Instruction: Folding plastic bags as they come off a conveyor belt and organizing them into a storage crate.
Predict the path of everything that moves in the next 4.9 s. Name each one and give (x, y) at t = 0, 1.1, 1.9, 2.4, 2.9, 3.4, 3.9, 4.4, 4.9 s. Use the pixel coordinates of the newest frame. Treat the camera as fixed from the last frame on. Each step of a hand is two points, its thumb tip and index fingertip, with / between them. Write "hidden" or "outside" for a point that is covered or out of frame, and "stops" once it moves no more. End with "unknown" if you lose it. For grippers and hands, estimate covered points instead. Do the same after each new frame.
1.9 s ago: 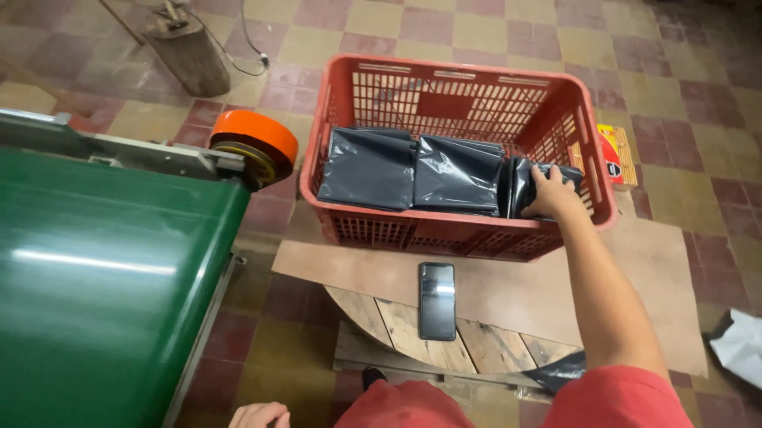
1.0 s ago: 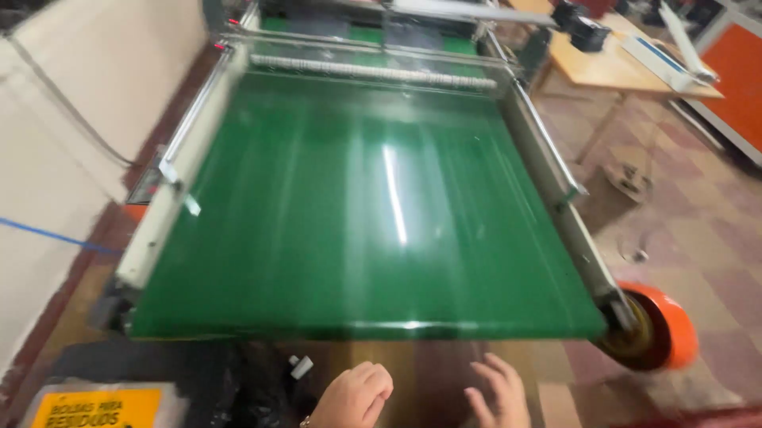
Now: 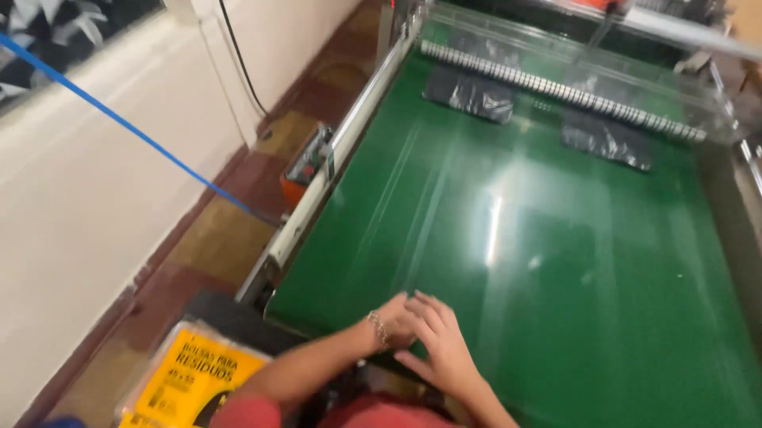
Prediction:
black plastic bag: (473, 83) (428, 227) (434, 224) (443, 249) (433, 237) (433, 235) (434, 232) (428, 247) (421, 241)
left hand: (416, 340)/(420, 335) (430, 366)/(440, 315) (370, 298)/(379, 289) (355, 285)/(365, 278) (411, 175)/(405, 170) (413, 174)/(405, 163) (382, 171)/(407, 194) (389, 216)/(377, 202) (403, 267)/(405, 228)
right hand: (394, 353)/(399, 316) (484, 314)/(483, 307) (470, 301)/(463, 304) (481, 344)/(477, 334) (489, 227)/(492, 228) (482, 210)/(497, 192) (482, 226)/(486, 206) (471, 280)/(471, 270) (446, 253)/(469, 229)

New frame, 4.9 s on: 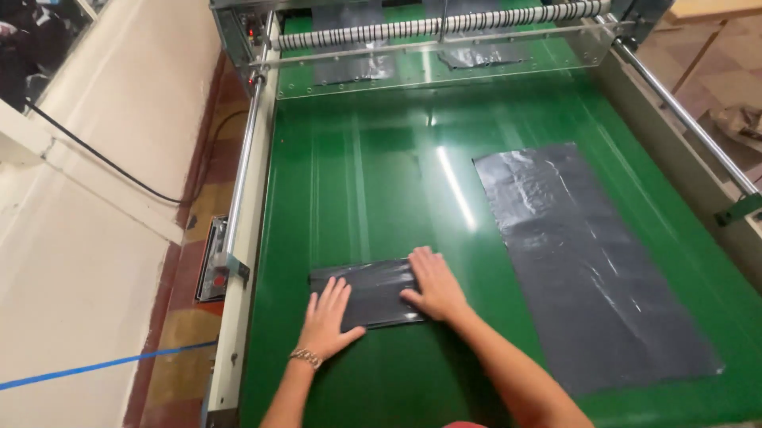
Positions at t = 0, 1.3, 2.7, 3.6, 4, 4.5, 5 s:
black plastic bag: (369, 294) (396, 327) stops
black plastic bag: (583, 262) (562, 267) (536, 278) (547, 280) (541, 297) (553, 295) (561, 318)
left hand: (364, 329)/(348, 288) (432, 321)/(417, 300) (496, 226)/(488, 222) (476, 236)/(502, 249) (479, 273)/(463, 268) (517, 329)/(511, 329) (546, 276)/(546, 307)
right hand: (398, 296)/(410, 258) (660, 336)/(698, 333) (603, 242)/(601, 242) (602, 247)/(599, 237) (623, 321)/(618, 315) (574, 343)/(562, 313) (586, 347)/(582, 353)

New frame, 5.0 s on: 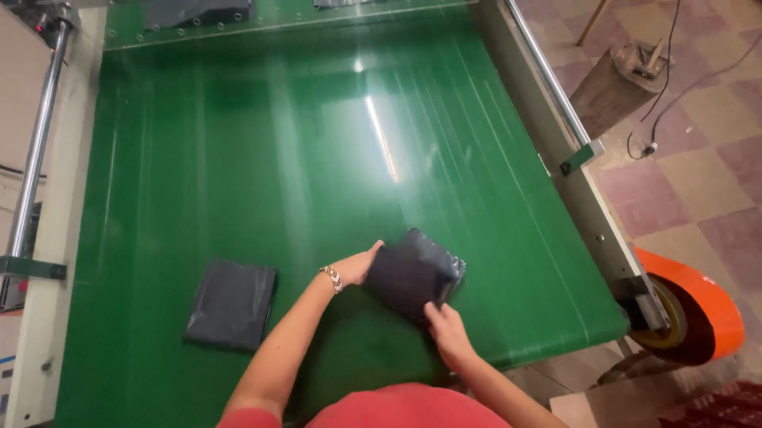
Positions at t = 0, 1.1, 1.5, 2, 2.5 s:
black plastic bag: (413, 277) (238, 294) (246, 296) (280, 376) outside
left hand: (385, 242)/(388, 272) (208, 284)/(191, 287) (238, 281)/(213, 277) (269, 368)/(267, 360) outside
right hand: (425, 305)/(423, 311) (257, 299)/(269, 267) (257, 297)/(275, 266) (272, 397)/(287, 325) outside

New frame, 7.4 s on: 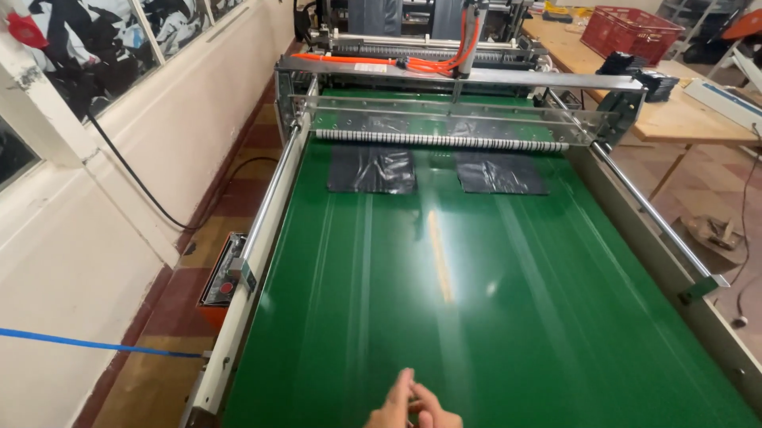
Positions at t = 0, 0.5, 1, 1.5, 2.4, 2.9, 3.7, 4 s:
black plastic bag: (371, 164) (371, 164) (367, 317) (362, 321) (376, 354) (383, 325) (380, 308) (379, 308)
left hand: (427, 409)/(410, 366) (418, 425)/(399, 375) outside/(406, 405) outside/(408, 414) outside (327, 298)/(315, 290) (364, 286)/(356, 275) (366, 284)/(371, 290)
right hand: (424, 410)/(410, 383) (456, 361)/(457, 349) (453, 383)/(449, 381) (425, 379)/(443, 366) outside (481, 314)/(451, 318) (414, 279)/(424, 263) (417, 278)/(427, 265)

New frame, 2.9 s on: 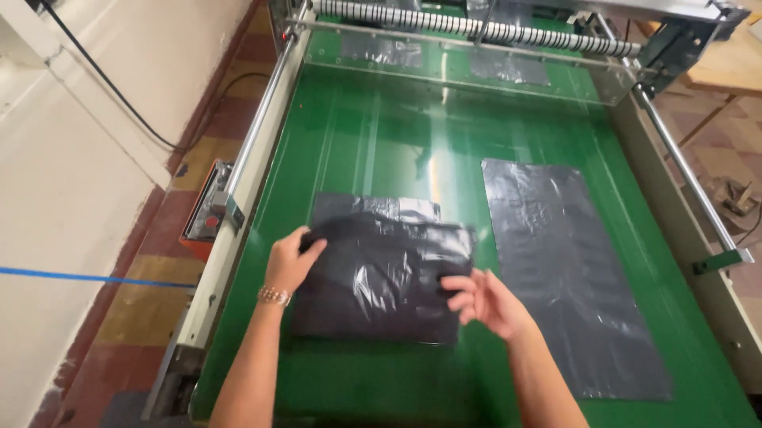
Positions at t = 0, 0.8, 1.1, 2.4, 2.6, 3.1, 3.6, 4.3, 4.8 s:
black plastic bag: (381, 276) (378, 257) (377, 256) (370, 289) (370, 294) (376, 304) (393, 314) (374, 306) (374, 306)
black plastic bag: (568, 273) (568, 273) (568, 273) (568, 273) (568, 273) (568, 273) (568, 273) (522, 270) (528, 265)
left hand: (322, 243)/(308, 233) (363, 230)/(355, 218) (365, 228)/(369, 234) (379, 289)/(385, 260) (367, 294)/(356, 259) (332, 348)/(324, 349) (365, 301)/(350, 312) (542, 406)/(538, 362) (556, 367)/(556, 362)
right hand: (487, 272)/(453, 273) (416, 224)/(427, 208) (419, 224)/(431, 211) (368, 306)/(377, 265) (369, 316)/(386, 272) (353, 368)/(345, 323) (412, 323)/(403, 324) (623, 367)/(662, 377) (671, 341)/(692, 327)

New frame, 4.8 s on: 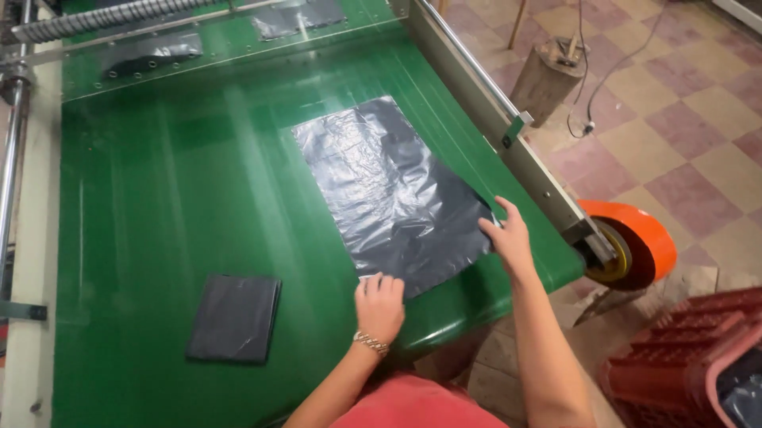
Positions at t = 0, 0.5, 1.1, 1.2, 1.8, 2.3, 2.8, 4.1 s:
black plastic bag: (391, 200) (376, 245) (373, 237) (372, 239) (368, 245) (372, 242) (395, 253) (397, 271)
left hand: (399, 292)/(398, 288) (332, 262)/(324, 255) (312, 177)/(306, 177) (310, 176)/(302, 171) (271, 201)/(305, 208) (325, 265)/(314, 238) (377, 298)/(372, 297) (336, 287)/(325, 283)
right hand: (480, 223)/(496, 201) (474, 208)/(453, 232) (389, 161)/(403, 141) (388, 171)/(399, 148) (406, 208)/(401, 205) (419, 244)/(411, 240) (378, 298)/(364, 281) (382, 274)/(384, 265)

